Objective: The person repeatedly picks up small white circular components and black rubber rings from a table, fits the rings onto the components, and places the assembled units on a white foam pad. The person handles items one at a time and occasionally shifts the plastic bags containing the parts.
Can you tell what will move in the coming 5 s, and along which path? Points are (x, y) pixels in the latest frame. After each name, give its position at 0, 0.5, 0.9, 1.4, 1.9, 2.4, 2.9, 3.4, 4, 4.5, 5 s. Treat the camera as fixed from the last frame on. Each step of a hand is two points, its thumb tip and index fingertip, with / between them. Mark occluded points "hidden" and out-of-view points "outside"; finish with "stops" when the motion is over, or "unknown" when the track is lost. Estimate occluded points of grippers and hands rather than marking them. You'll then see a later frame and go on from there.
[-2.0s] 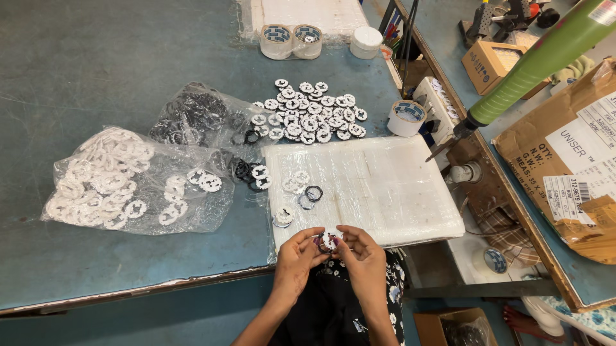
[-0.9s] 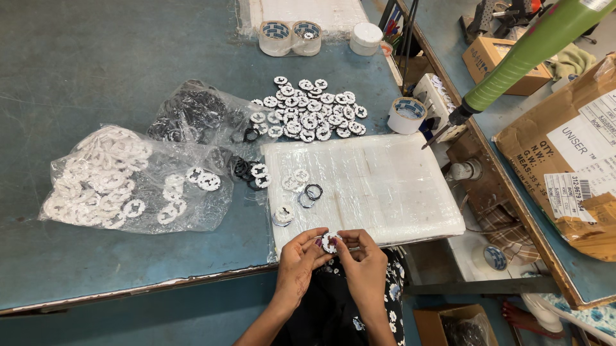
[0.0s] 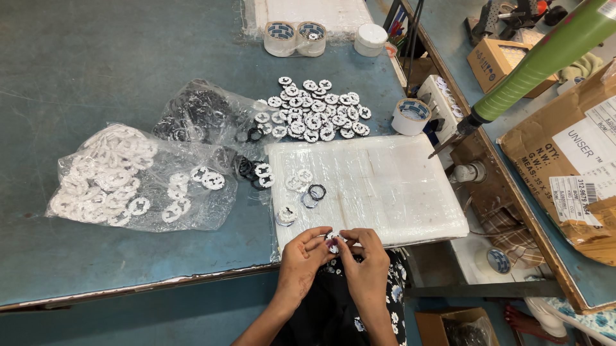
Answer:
white slotted disc with black ring: (334, 241) (331, 242) (329, 245) (322, 245) (338, 153) (322, 146) stops
black rubber ring: (317, 192) (317, 192) (317, 192) (317, 192) (317, 192) (316, 191) (277, 209) (292, 223) (299, 231) (295, 230) (299, 233)
white slotted disc: (304, 176) (304, 176) (304, 176) (304, 176) (304, 176) (303, 173) (302, 170) (337, 189) (338, 204) (342, 208) (336, 216)
left hand: (327, 243)/(331, 229) (322, 242)/(325, 236) (320, 241)/(321, 238) (318, 239)/(320, 234) (304, 181)/(298, 166) (324, 200)/(316, 181) (279, 197)/(290, 191) (286, 218)/(307, 198) (291, 248)/(316, 212) (290, 243)/(310, 210) (289, 218)/(314, 213)
right hand: (338, 240)/(342, 233) (339, 242)/(338, 235) (338, 244)/(339, 237) (328, 244)/(327, 239) (337, 140)/(336, 139) (314, 167)/(312, 152) (309, 180)/(293, 164) (341, 194)/(329, 183) (349, 220)/(342, 193) (342, 224)/(344, 200) (330, 227)/(341, 209)

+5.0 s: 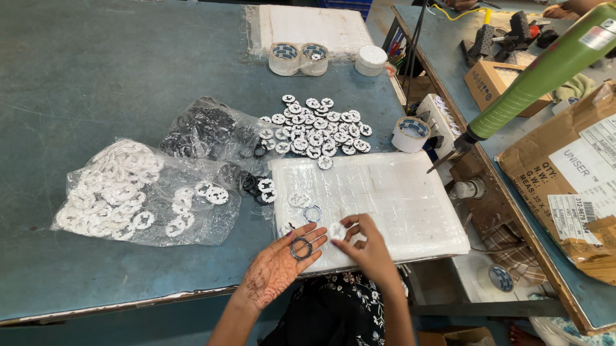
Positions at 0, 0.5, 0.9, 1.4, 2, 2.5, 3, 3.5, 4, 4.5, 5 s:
black rubber ring: (300, 249) (307, 255) (308, 256) (307, 255) (315, 250) (310, 251) (300, 258) hidden hidden hidden hidden
white slotted disc: (337, 232) (307, 254) (309, 255) (307, 255) (315, 253) (310, 254) (300, 259) (332, 154) hidden hidden hidden
black rubber ring: (313, 213) (313, 213) (313, 213) (313, 213) (313, 213) (313, 213) (313, 213) (313, 213) (312, 213) (316, 226) (305, 253)
white slotted disc: (290, 229) (290, 229) (290, 229) (290, 229) (290, 229) (290, 229) (290, 229) (287, 225) (289, 223) (292, 214) (319, 229)
left hand: (291, 233)/(315, 228) (292, 235)/(320, 234) (295, 237)/(322, 237) (303, 248)/(314, 230) (311, 253)/(308, 248) (306, 257)/(302, 250) (299, 249)/(295, 247) (295, 234)/(278, 212) (301, 229)/(288, 211) (298, 221)/(295, 206) (294, 221)/(320, 220)
right hand: (331, 242)/(342, 224) (300, 265)/(315, 244) (300, 267)/(315, 245) (307, 267)/(315, 245) (321, 252)/(322, 248) (315, 256)/(313, 251) (306, 256)/(303, 251) (330, 145)/(332, 133) (310, 226)/(317, 200) (312, 237)/(321, 217) (305, 267)/(315, 237)

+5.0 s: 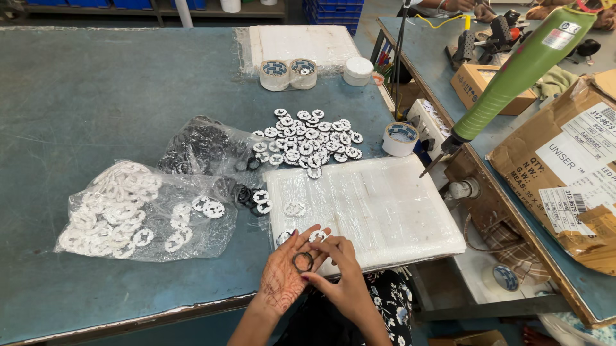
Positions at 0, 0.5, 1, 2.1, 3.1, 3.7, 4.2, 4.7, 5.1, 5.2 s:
black rubber ring: (303, 261) (311, 274) (311, 273) (315, 272) (318, 275) (321, 271) (314, 267) (316, 262) hidden hidden
white slotted disc: (318, 237) (333, 257) (326, 258) (316, 272) (319, 274) (322, 272) (315, 269) (318, 265) (326, 162) (319, 159)
left hand: (292, 231)/(319, 229) (301, 237)/(333, 244) (301, 237)/(332, 239) (311, 243)/(332, 237) (325, 278)/(333, 238) (320, 266)/(317, 263) (312, 263)/(314, 259) (313, 255)/(313, 252) (303, 249)/(284, 225) (302, 251)/(286, 227)
right hand: (306, 276)/(314, 246) (333, 257)/(328, 242) (334, 266)/(329, 246) (317, 270)/(320, 259) (326, 274)/(324, 269) (332, 271)/(332, 263) (321, 269)/(323, 260) (325, 259)/(323, 261) (325, 160)/(326, 158) (324, 152)/(323, 144)

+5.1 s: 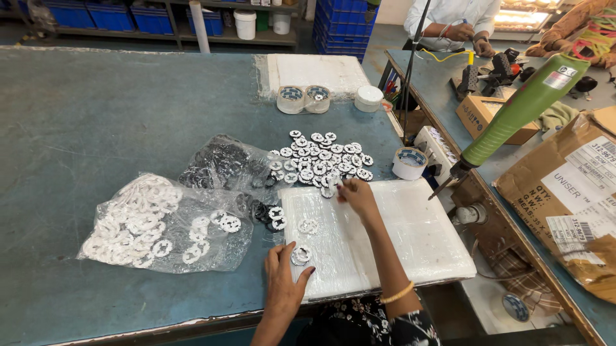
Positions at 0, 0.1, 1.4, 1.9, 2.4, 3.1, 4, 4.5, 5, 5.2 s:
black rubber ring: (298, 258) (298, 258) (316, 266) (308, 263) (312, 264) (319, 270) (321, 268) (322, 269) (321, 270) (326, 269)
white slotted disc: (303, 254) (303, 254) (329, 259) (337, 259) (336, 257) (319, 269) (321, 267) (322, 268) (321, 273) (326, 271)
left hand: (311, 268)/(293, 243) (310, 270)/(295, 246) (308, 265)/(313, 259) (299, 265)/(306, 256) (299, 265)/(307, 258) (303, 265)/(315, 263) (308, 268)/(314, 265) (310, 270)/(317, 266) (312, 275)/(317, 273) (314, 272)/(316, 268)
right hand: (335, 181)/(336, 179) (334, 173)/(334, 165) (335, 258)/(331, 253) (340, 268)/(334, 259) (341, 272)/(327, 250) (319, 281)/(324, 262) (317, 279)/(330, 265) (317, 280)/(331, 267) (329, 275)/(328, 269) (334, 270)/(331, 267)

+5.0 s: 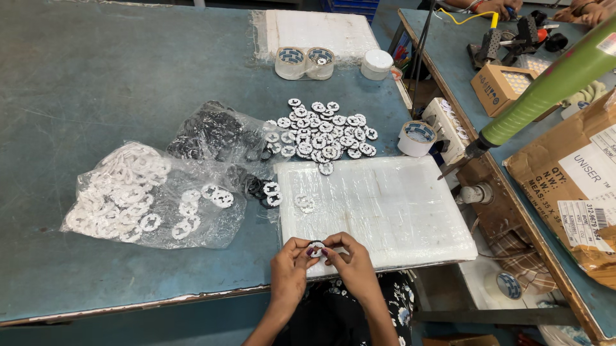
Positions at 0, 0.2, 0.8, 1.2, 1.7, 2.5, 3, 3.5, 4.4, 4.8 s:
white slotted disc: (317, 250) (322, 248) (318, 243) (319, 244) (304, 167) hidden hidden hidden hidden hidden
bunch of black rings and white discs: (266, 192) (266, 192) (266, 192) (266, 192) (266, 192) (254, 184) (282, 196) (309, 216) (304, 218) (304, 218)
white slotted disc: hidden hidden hidden hidden hidden hidden hidden (328, 213) (333, 220) (336, 226)
left hand: (308, 250)/(314, 247) (311, 247)/(313, 243) (315, 241)/(315, 238) (314, 240)/(313, 240) (315, 167)/(310, 160) (279, 176)/(250, 154) (291, 196)/(278, 178) (307, 219)/(310, 202) (304, 210)/(295, 206) (298, 201)/(300, 195)
right hand: (325, 250)/(325, 244) (330, 245)/(328, 242) (323, 245)/(323, 238) (325, 243)/(327, 243) (337, 203)/(335, 198) (336, 206)/(334, 203) (300, 216)/(301, 194) (321, 218)/(328, 205) (334, 222)/(336, 218) (346, 234)/(343, 228)

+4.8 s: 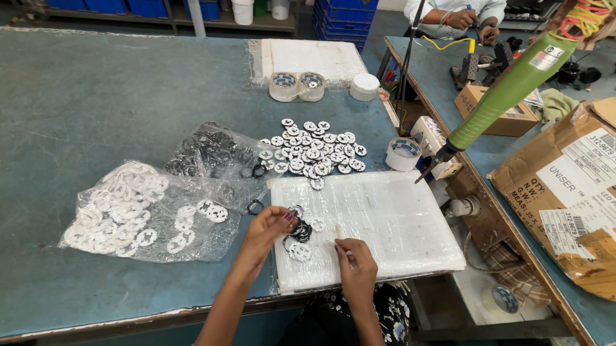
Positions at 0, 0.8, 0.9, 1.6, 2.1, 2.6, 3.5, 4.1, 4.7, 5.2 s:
black rubber ring: (290, 220) (302, 256) (304, 257) (307, 258) (318, 268) (321, 270) (320, 270) (325, 266) hidden hidden
white slotted disc: (330, 240) (335, 251) (335, 251) (334, 250) (324, 266) (321, 269) (320, 271) (325, 267) (311, 174) hidden
left hand: (292, 216)/(294, 211) (292, 250)/(306, 245) (293, 250)/(307, 247) (295, 251)/(310, 248) (305, 259)/(322, 258) (307, 263)/(323, 260) (318, 269)/(316, 266) (321, 260)/(318, 259) (324, 174)/(312, 159) (289, 230)/(280, 211)
right hand: (340, 249)/(337, 243) (338, 268)/(335, 234) (340, 264)/(329, 237) (334, 263)/(334, 241) (320, 279)/(329, 259) (317, 282)/(326, 260) (329, 273)/(333, 271) (328, 268)/(330, 266) (332, 250)/(336, 239) (314, 234)/(322, 213)

